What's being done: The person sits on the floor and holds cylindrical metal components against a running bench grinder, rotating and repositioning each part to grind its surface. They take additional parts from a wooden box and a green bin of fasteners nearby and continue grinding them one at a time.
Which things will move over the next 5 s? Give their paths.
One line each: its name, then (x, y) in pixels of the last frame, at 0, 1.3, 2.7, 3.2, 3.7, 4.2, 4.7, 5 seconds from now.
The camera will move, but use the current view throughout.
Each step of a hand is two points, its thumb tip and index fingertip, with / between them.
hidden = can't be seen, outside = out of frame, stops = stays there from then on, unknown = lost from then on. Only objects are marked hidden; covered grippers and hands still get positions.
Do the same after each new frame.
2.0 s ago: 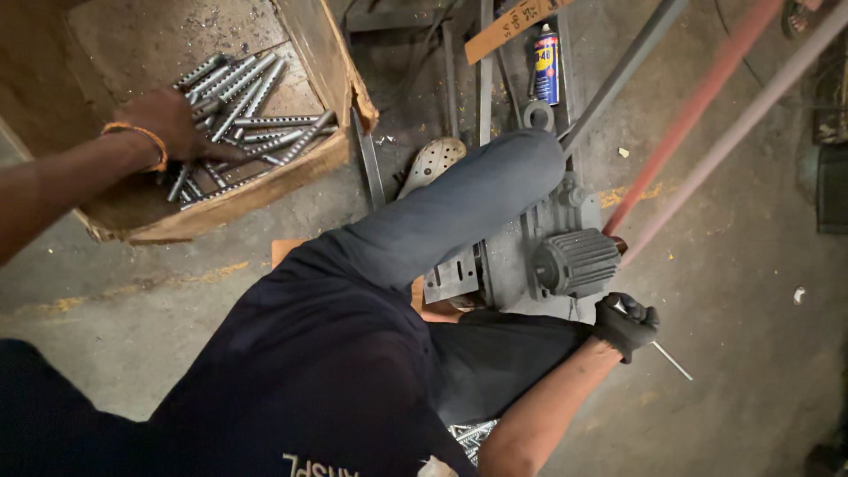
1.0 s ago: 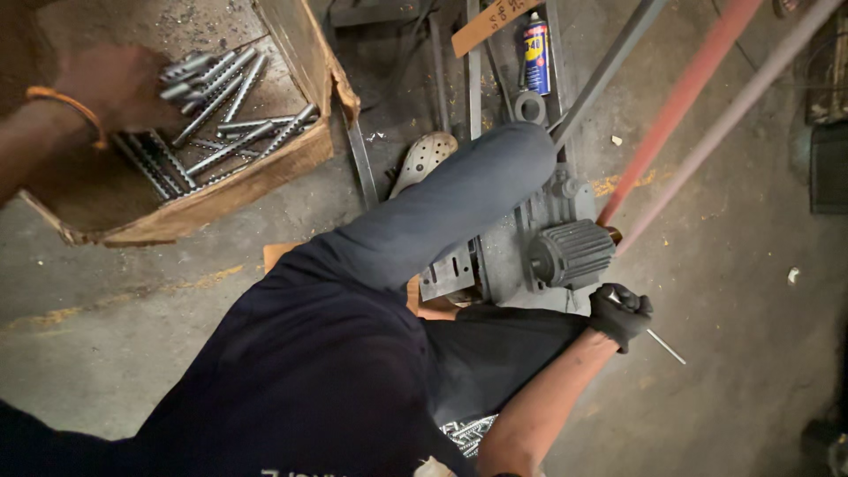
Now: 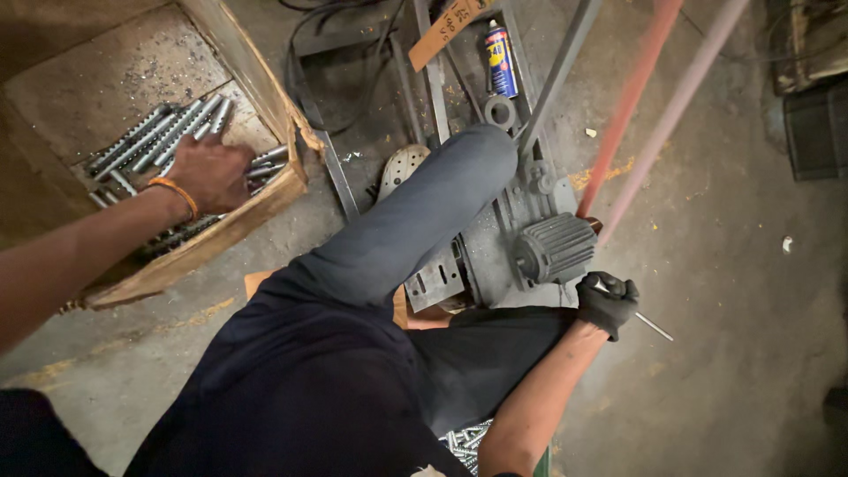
steel mandrel rod with handle: (629, 309) (629, 311) (629, 310) (630, 310) (627, 281) (502, 267) (521, 285) (536, 270)
bunch of perforated steel tubes: (241, 172) (224, 136) hidden hidden outside (513, 89) (565, 153) (558, 218)
perforated steel tube: hidden hidden hidden hidden hidden hidden (586, 151) (580, 218)
left hand: (237, 185)/(237, 167) (249, 162)/(221, 148) unknown
right hand: (635, 280)/(624, 294) (635, 281)/(627, 292) (635, 281)/(626, 292) (633, 280)/(626, 292) (628, 287)/(599, 276) (498, 296)/(480, 293) (514, 311)/(508, 306) (524, 273)/(519, 267)

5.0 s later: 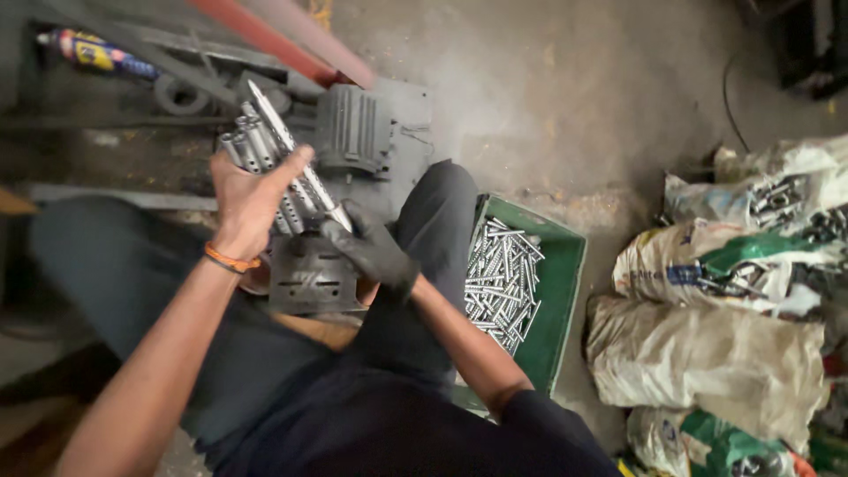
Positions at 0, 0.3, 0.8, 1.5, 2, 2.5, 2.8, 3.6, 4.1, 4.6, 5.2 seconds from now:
steel mandrel rod with handle: (334, 209) (336, 142) (308, 116) (309, 121) (308, 115) (293, 95) (296, 86) (295, 59) (292, 44) (287, 36) (292, 32)
bunch of perforated steel tubes: (272, 172) (228, 112) (220, 94) (172, 85) (164, 84) (164, 84) (163, 81) (178, 84) (178, 80) (181, 80) (187, 116)
perforated steel tube: (288, 140) (320, 86) (297, 59) (304, 65) (303, 60) (285, 37) (290, 31) (289, 9) (287, 1) outside outside
left hand: (303, 154)/(287, 152) (258, 93)/(242, 92) (241, 68)/(228, 80) (183, 52)/(176, 71) (172, 49)/(168, 67) (171, 49)/(166, 69) (171, 47)/(165, 69) (187, 52)/(181, 69) (188, 52)/(183, 68) (189, 54)/(185, 71) (203, 87)/(193, 105)
right hand: (328, 228)/(324, 225) (323, 158)/(325, 164) (290, 128)/(297, 131) (293, 135)/(299, 142) (289, 122)/(298, 140) (271, 110)/(282, 122) (270, 102)/(283, 108) (266, 67)/(275, 84) (270, 54)/(271, 70) (263, 45)/(278, 67) (243, 68)/(236, 8)

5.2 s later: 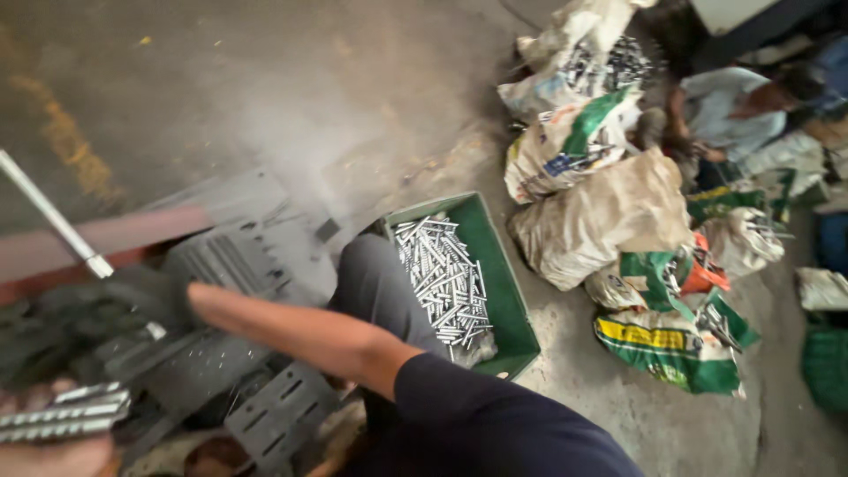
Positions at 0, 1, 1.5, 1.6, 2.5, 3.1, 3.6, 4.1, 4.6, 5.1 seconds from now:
steel mandrel rod with handle: (98, 265) (99, 283) (229, 341) (252, 347) (286, 370) (179, 318) (162, 328) (151, 329) (119, 309) (105, 290)
bunch of perforated steel tubes: (40, 416) outside (109, 383) (99, 392) (90, 407) (6, 449) outside outside outside outside
perforated steel tube: (45, 207) (65, 265) (140, 329) (117, 334) (88, 359) (120, 272) (103, 279) (95, 276) (65, 264) (61, 255)
left hand: (31, 373)/(36, 400) (1, 390)/outside (137, 349)/(122, 345) (135, 358)/(106, 348) (53, 356)/(90, 361) outside outside outside outside outside
right hand: (75, 343)/(11, 298) (89, 318)/(113, 322) (240, 375)/(222, 346) (274, 381)/(259, 363) (319, 382)/(320, 387) (160, 346)/(181, 346) (147, 359)/(166, 363) (136, 360)/(163, 369) (101, 343)/(122, 353) (80, 322)/(115, 328)

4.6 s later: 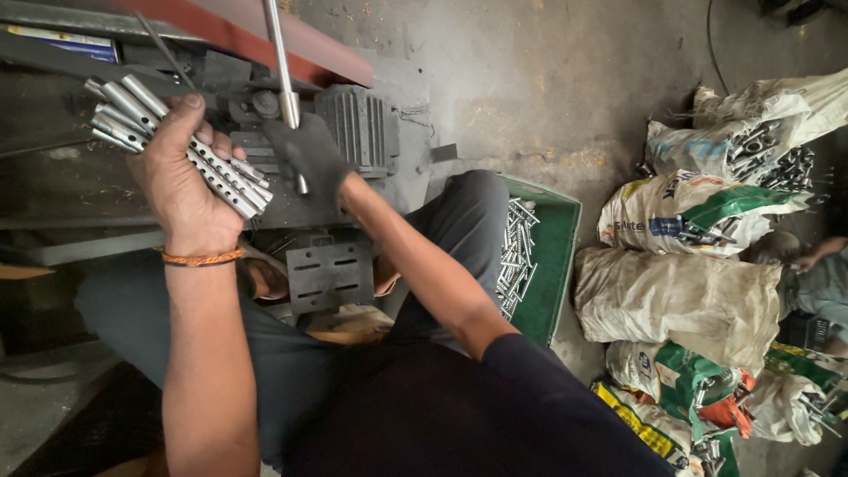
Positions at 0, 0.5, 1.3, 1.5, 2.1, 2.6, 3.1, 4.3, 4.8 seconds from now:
steel mandrel rod with handle: (289, 105) (288, 82) (281, 53) (280, 53) (271, 57) (295, 80) (519, 235) (379, 235) (317, 152)
bunch of perforated steel tubes: (180, 144) (187, 143) (191, 141) (190, 143) (192, 142) (196, 136) (228, 137) (294, 171) (205, 150)
perforated steel tube: (277, 40) (278, 30) (276, 11) (274, 12) (262, 13) (287, 34) (555, 224) hidden hidden
perforated steel tube: hidden hidden hidden hidden hidden hidden hidden (327, 149) (302, 82)
left hand: (197, 99)/(188, 107) (202, 99)/(196, 108) (206, 99)/(198, 107) (207, 101)/(198, 108) (206, 102)/(192, 106) (190, 99)/(190, 114) (226, 102)/(224, 112) (339, 149)/(322, 143) (210, 105)/(212, 123)
right hand: (264, 123)/(270, 142) (259, 95)/(276, 118) (256, 64)/(263, 90) (255, 67)/(273, 95) (248, 73)/(248, 99) (273, 100)/(263, 102) (527, 208)/(527, 233) (366, 261)/(366, 256) (293, 166)/(297, 170)

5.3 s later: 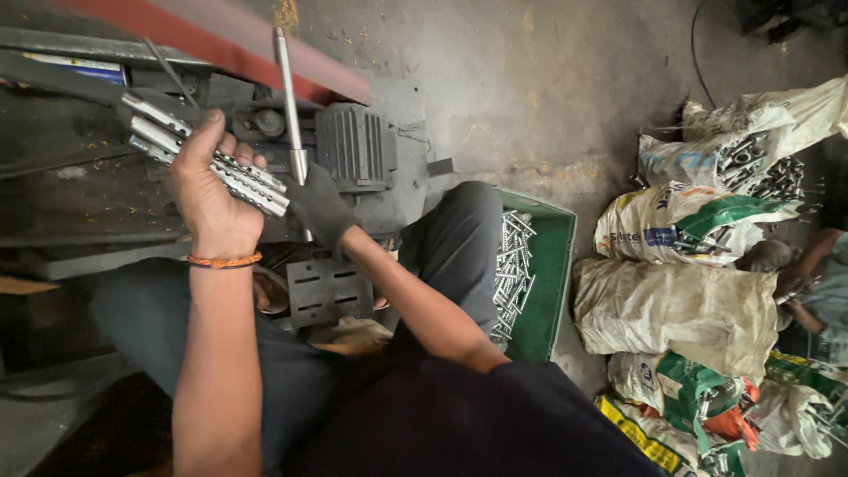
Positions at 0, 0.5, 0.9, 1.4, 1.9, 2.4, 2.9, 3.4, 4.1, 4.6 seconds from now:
steel mandrel rod with handle: (298, 162) (294, 161) (293, 159) (286, 147) (286, 130) (284, 107) (286, 86) (292, 79) (291, 76) (284, 76)
perforated steel tube: (288, 93) (287, 91) (288, 90) (281, 76) (280, 63) (279, 46) (281, 40) (289, 39) (289, 37) (281, 34)
left hand: (213, 117)/(211, 136) (213, 117)/(207, 137) (215, 119)/(206, 136) (217, 117)/(204, 134) (219, 119)/(207, 137) (219, 118)/(210, 135) (223, 118)/(212, 139) (224, 121)/(210, 139) (226, 123)/(213, 138) (231, 122)/(218, 135)
right hand: (277, 177)/(283, 189) (268, 171)/(273, 179) (269, 171)/(273, 180) (259, 156)/(266, 173) (258, 148)/(258, 161) (260, 123)/(265, 140) (260, 102)/(249, 107) (268, 90)/(287, 113) (270, 92)/(292, 115) (263, 90)/(254, 105)

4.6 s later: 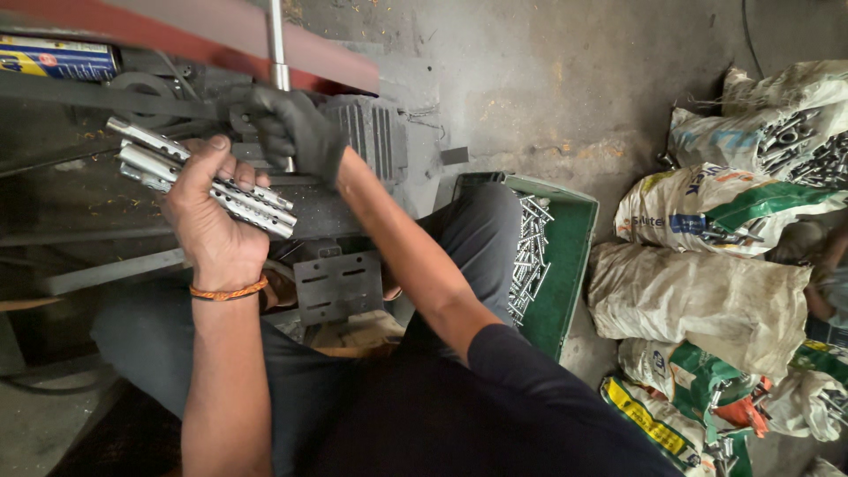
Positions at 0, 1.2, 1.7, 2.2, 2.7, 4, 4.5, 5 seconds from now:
steel mandrel rod with handle: (280, 76) (314, 170) (376, 241) (430, 280) (415, 265) (299, 159) (289, 128) (288, 100)
bunch of perforated steel tubes: (205, 178) (202, 151) (254, 201) (269, 200) (305, 219) (201, 180) (198, 178) (211, 175)
perforated steel tube: (274, 27) (276, 100) (287, 160) (282, 154) (324, 173) (288, 82) (278, 53) (280, 39)
left hand: (220, 142)/(207, 155) (259, 135)/(207, 132) (296, 168)/(283, 158) (240, 144)/(275, 158) (331, 179)/(344, 189) (215, 131)/(210, 140) (215, 131)/(209, 140) (226, 129)/(218, 140)
right hand: (258, 92)/(247, 111) (304, 202)/(310, 201) (376, 280)/(367, 244) (447, 308)/(431, 308) (420, 288)/(418, 289) (277, 178)/(280, 191) (263, 150)/(258, 166) (259, 114)/(255, 129)

